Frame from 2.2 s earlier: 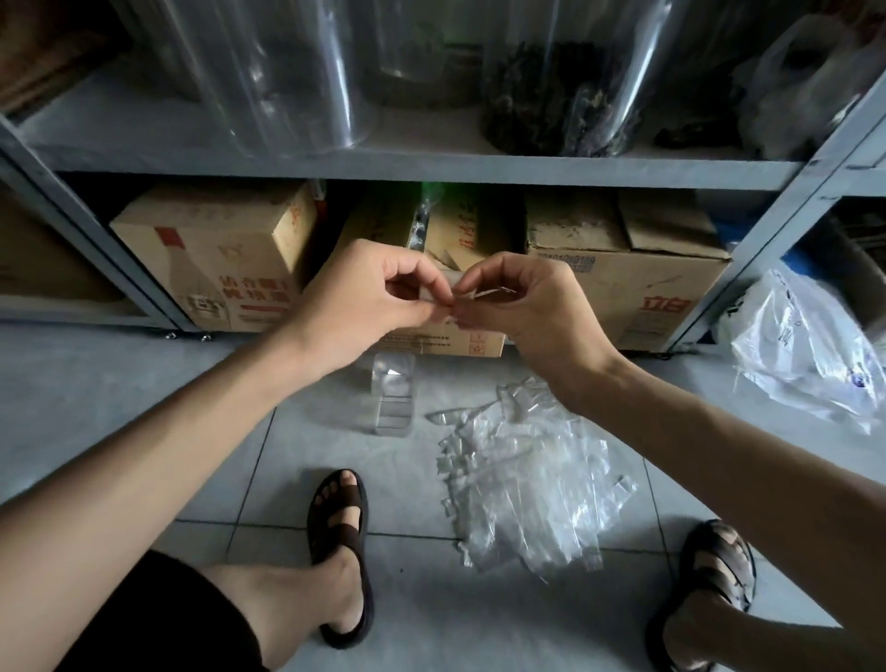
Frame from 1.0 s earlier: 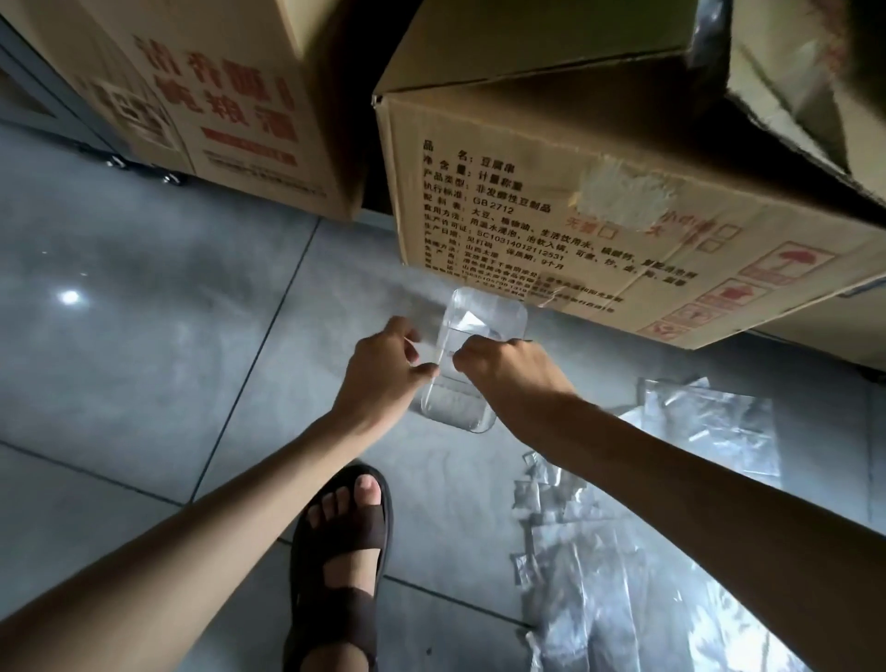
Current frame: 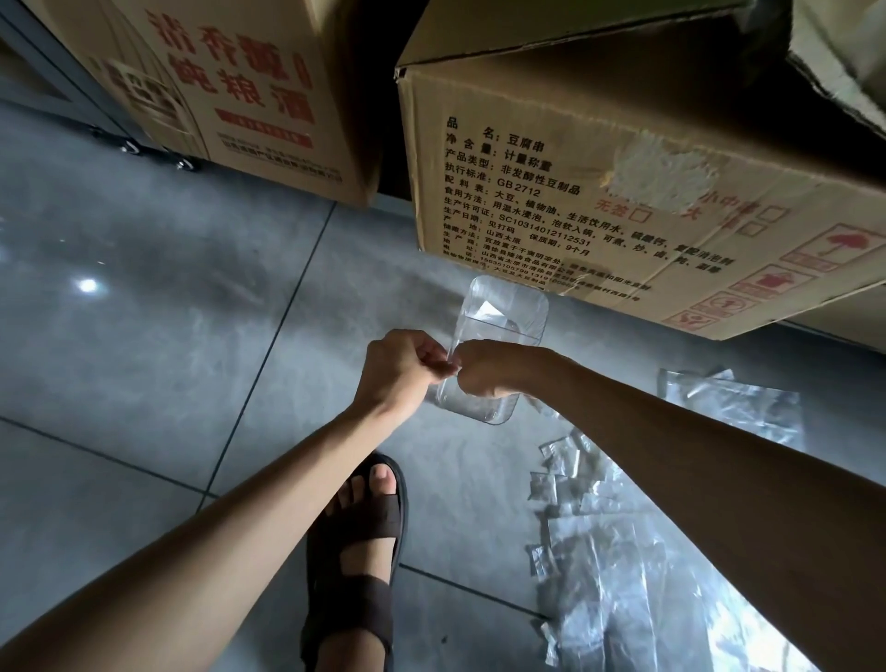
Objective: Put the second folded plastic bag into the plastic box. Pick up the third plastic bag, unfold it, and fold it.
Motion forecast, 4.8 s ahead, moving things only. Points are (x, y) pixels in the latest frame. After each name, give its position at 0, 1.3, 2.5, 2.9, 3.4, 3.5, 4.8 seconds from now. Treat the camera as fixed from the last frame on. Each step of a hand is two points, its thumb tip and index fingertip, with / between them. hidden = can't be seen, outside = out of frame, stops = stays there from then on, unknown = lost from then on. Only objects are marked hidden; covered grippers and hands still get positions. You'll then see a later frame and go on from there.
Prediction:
small folded clear plastic bag: (458, 371) (484, 376) stops
left hand: (455, 371)/(442, 364) (569, 552)/(599, 498) unknown
right hand: (475, 377)/(471, 386) (667, 579)/(681, 557) unknown

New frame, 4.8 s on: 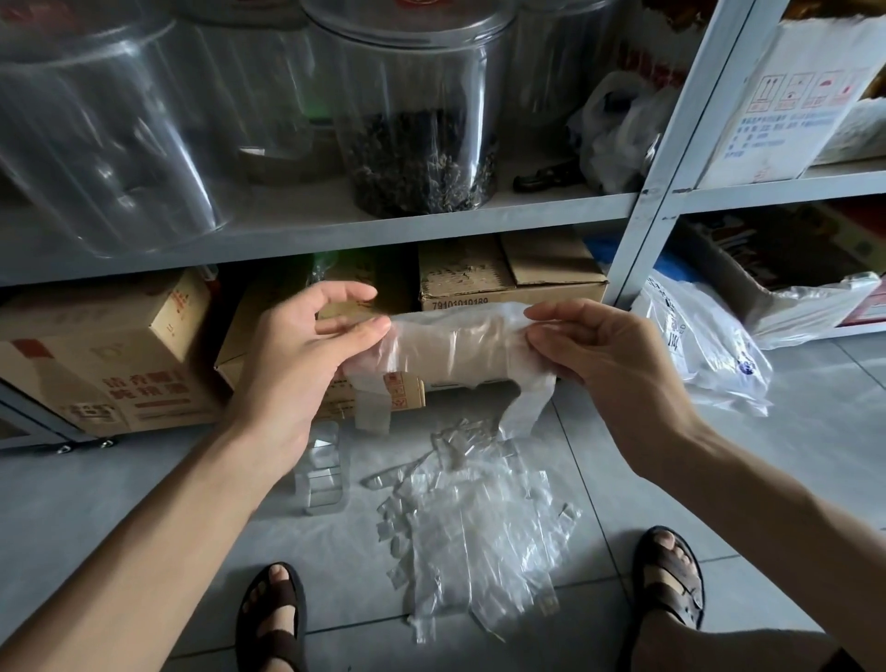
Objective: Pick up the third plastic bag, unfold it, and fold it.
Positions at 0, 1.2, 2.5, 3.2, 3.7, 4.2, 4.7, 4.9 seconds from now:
clear plastic bag with handles: (454, 349) (449, 358) (451, 361) (451, 358) (437, 366) (464, 372) (476, 365) (478, 365)
left hand: (385, 327)/(376, 297) (375, 326)/(374, 308) (364, 305)/(365, 309) (364, 288)/(368, 309) (349, 274)/(356, 300) (387, 336)/(399, 349) (381, 310)/(431, 327) (388, 317)/(437, 341)
right hand: (533, 339)/(526, 319) (538, 332)/(536, 316) (549, 319)/(548, 320) (558, 313)/(551, 312) (516, 353)/(488, 359) (539, 332)/(529, 347) (547, 324)/(533, 338) (547, 324)/(540, 340)

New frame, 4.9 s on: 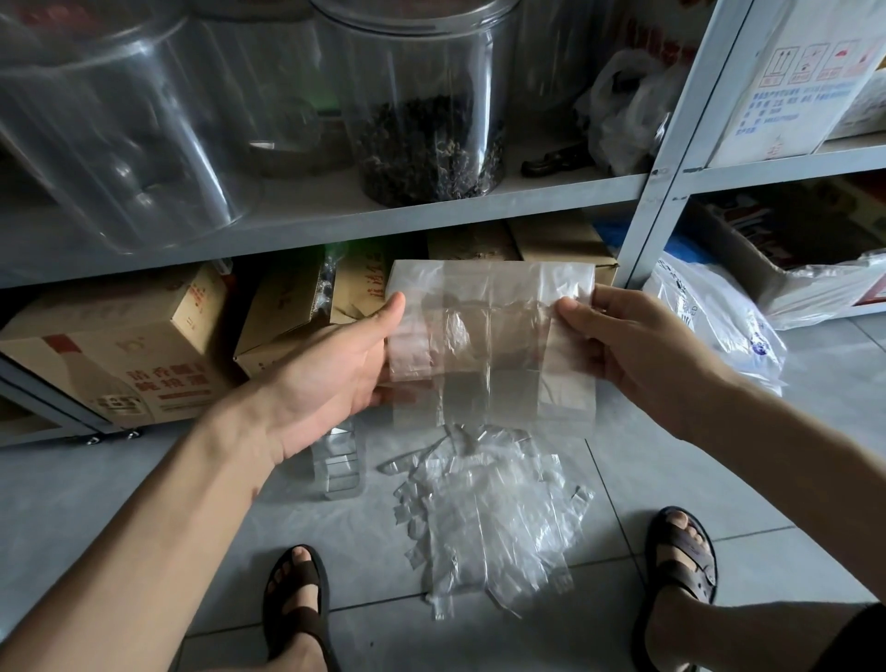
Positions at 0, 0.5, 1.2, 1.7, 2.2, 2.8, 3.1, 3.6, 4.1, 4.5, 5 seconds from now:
clear plastic bag with handles: (491, 346) (489, 350) (473, 359) (466, 372) (467, 372) (472, 349) (476, 369) (481, 370) (478, 370) (479, 365) (466, 394)
left hand: (403, 301)/(450, 325) (409, 342)/(432, 356) (394, 351)/(414, 363) (390, 348)/(403, 355) (385, 344)/(404, 349) (382, 357)/(408, 341) (372, 359)/(402, 355) (378, 358)/(411, 364) (360, 348)/(413, 360) (402, 378)/(405, 354) (418, 384)/(417, 341)
right hand: (557, 305)/(551, 320) (556, 308)/(538, 323) (556, 348)/(538, 349) (553, 346)/(532, 348) (560, 347)/(536, 348) (568, 340)/(546, 336) (569, 336)/(562, 342) (579, 346)/(564, 349) (598, 346)/(556, 355) (561, 358)/(553, 342) (548, 375)/(535, 355)

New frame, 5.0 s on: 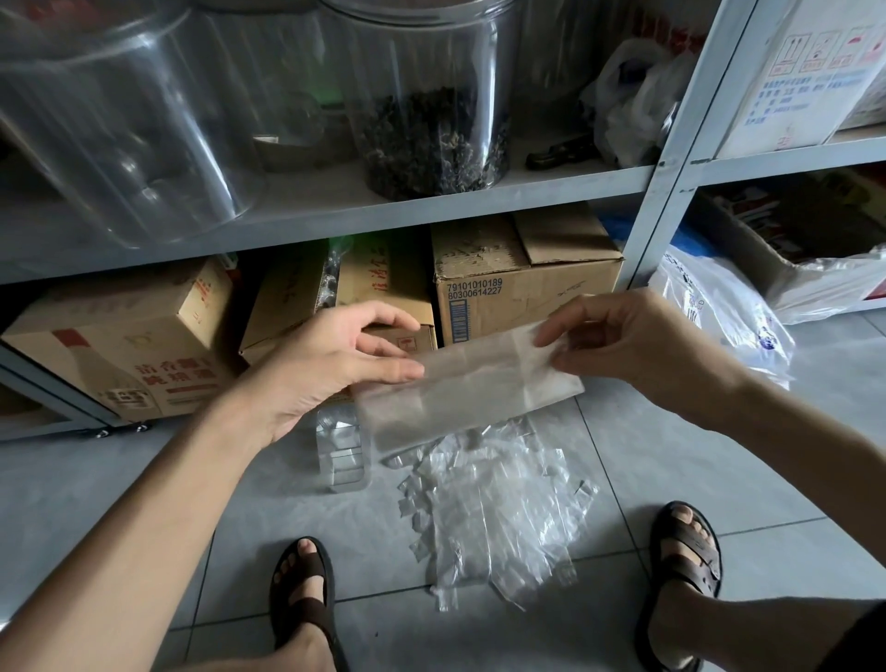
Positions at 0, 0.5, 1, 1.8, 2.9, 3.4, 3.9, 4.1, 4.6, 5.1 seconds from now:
clear plastic bag with handles: (469, 387) (458, 417) (458, 470) (484, 412) (458, 377) (477, 376) (471, 377) (468, 377) (478, 365) (488, 396)
left hand: (422, 377)/(421, 334) (446, 402)/(452, 406) (461, 446)/(464, 449) (424, 432)/(436, 428) (451, 352)/(461, 359) (447, 358)/(460, 364) (444, 363)/(456, 356) (443, 361)/(455, 351) (435, 366)/(457, 350) (431, 365)/(462, 359)
right hand: (552, 368)/(539, 348) (534, 383)/(529, 361) (459, 455)/(466, 444) (522, 337)/(516, 341) (501, 342)/(469, 350) (500, 364)/(493, 340) (494, 372)/(482, 352) (492, 375)/(481, 355) (509, 360)/(496, 357) (520, 361)/(506, 368)

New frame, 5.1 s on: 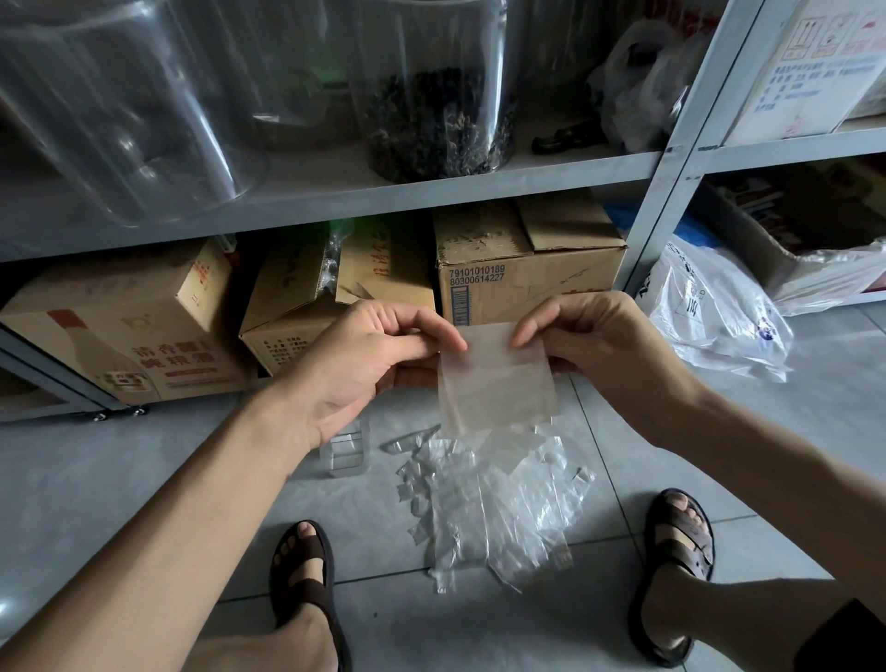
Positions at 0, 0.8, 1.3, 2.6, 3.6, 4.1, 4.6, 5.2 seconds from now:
clear plastic bag with handles: (496, 378) (481, 387) (490, 333) (517, 334) (505, 330) (491, 329) (479, 357) (477, 358)
left hand: (438, 347)/(470, 341) (467, 362)/(479, 375) (458, 330)/(466, 356) (530, 366)/(512, 335) (462, 353)/(470, 354) (450, 316)/(456, 329) (451, 359)/(453, 356) (462, 365)/(464, 344)
right hand: (528, 343)/(514, 350) (506, 353)/(496, 347) (512, 336)/(505, 334) (508, 346)/(497, 339) (500, 346)/(489, 344) (494, 366)/(488, 377) (505, 383)/(500, 390) (502, 368)/(491, 374)

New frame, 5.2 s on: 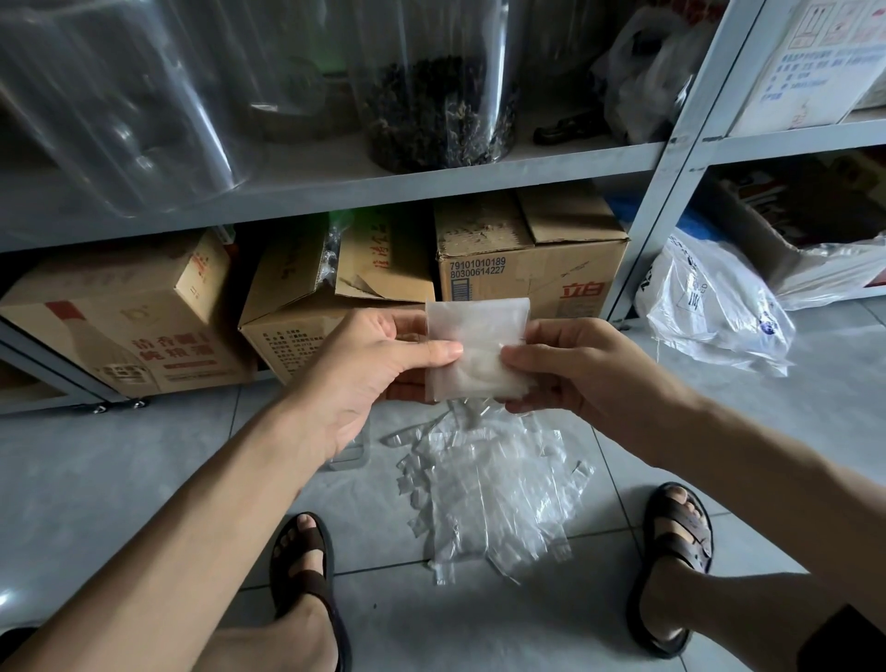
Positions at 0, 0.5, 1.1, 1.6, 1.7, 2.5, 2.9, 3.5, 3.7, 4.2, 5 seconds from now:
clear plastic bag with handles: (478, 349) (497, 354) (493, 361) (495, 365) (492, 371) (488, 349) (467, 357) (489, 367) (490, 362) (488, 361) (502, 366)
left hand: (463, 356)/(464, 336) (457, 356)/(476, 345) (450, 335)/(471, 354) (478, 385)/(477, 362) (484, 390)/(482, 368) (487, 356)/(471, 330) (452, 334)/(454, 334) (491, 364)/(482, 360) (489, 374)/(488, 366) (488, 374)/(485, 364) (483, 368)/(498, 352)
right hand: (503, 359)/(492, 366) (524, 342)/(512, 340) (529, 345)/(515, 351) (512, 343)/(498, 361) (502, 374)/(497, 369) (509, 380)/(508, 367) (494, 404)/(480, 390) (499, 373)/(494, 364) (500, 367)/(498, 358) (513, 340)/(507, 353) (515, 357)/(511, 357)

